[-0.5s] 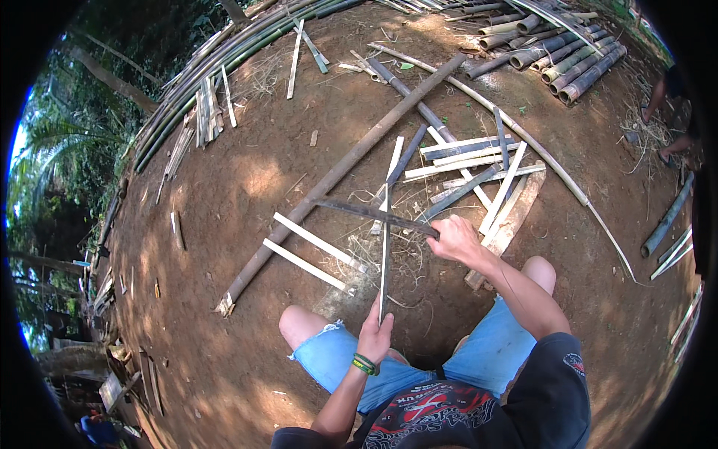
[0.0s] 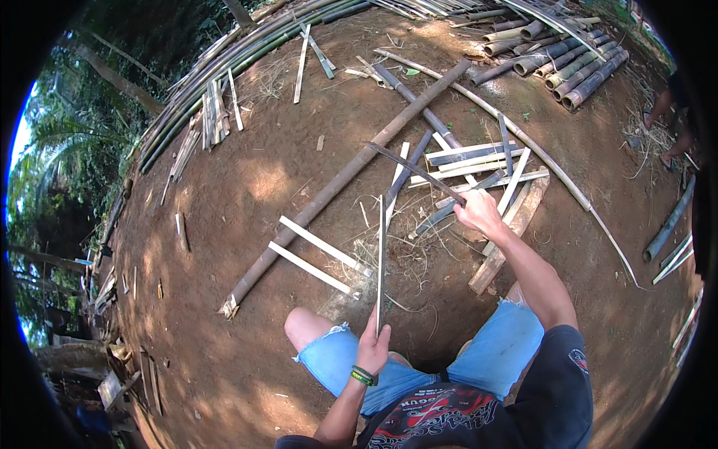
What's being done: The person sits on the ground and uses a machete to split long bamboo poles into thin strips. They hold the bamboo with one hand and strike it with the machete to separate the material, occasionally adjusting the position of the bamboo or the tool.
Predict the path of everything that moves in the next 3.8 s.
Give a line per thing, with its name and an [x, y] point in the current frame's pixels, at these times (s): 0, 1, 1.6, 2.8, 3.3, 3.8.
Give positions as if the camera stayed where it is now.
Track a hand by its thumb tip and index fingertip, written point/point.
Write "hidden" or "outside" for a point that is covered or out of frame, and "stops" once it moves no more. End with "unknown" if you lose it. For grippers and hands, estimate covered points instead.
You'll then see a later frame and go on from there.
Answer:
dark machete: [420, 172] [359, 271] [363, 281] [356, 282] [349, 297] [404, 169]
flat gray-green bamboo strip: [381, 265] [386, 268] [396, 262] [376, 265] [386, 269] [390, 282]
left hand: [390, 326]/[376, 304] [384, 301]/[392, 289] [391, 296]/[387, 274] [373, 284]/[367, 266] [384, 296]/[380, 274] [377, 316]/[381, 293]
right hand: [456, 211]/[461, 210] [418, 281]/[426, 275] [421, 277]/[428, 272] [413, 289]/[418, 284] [413, 279]/[418, 276] [436, 211]/[441, 211]

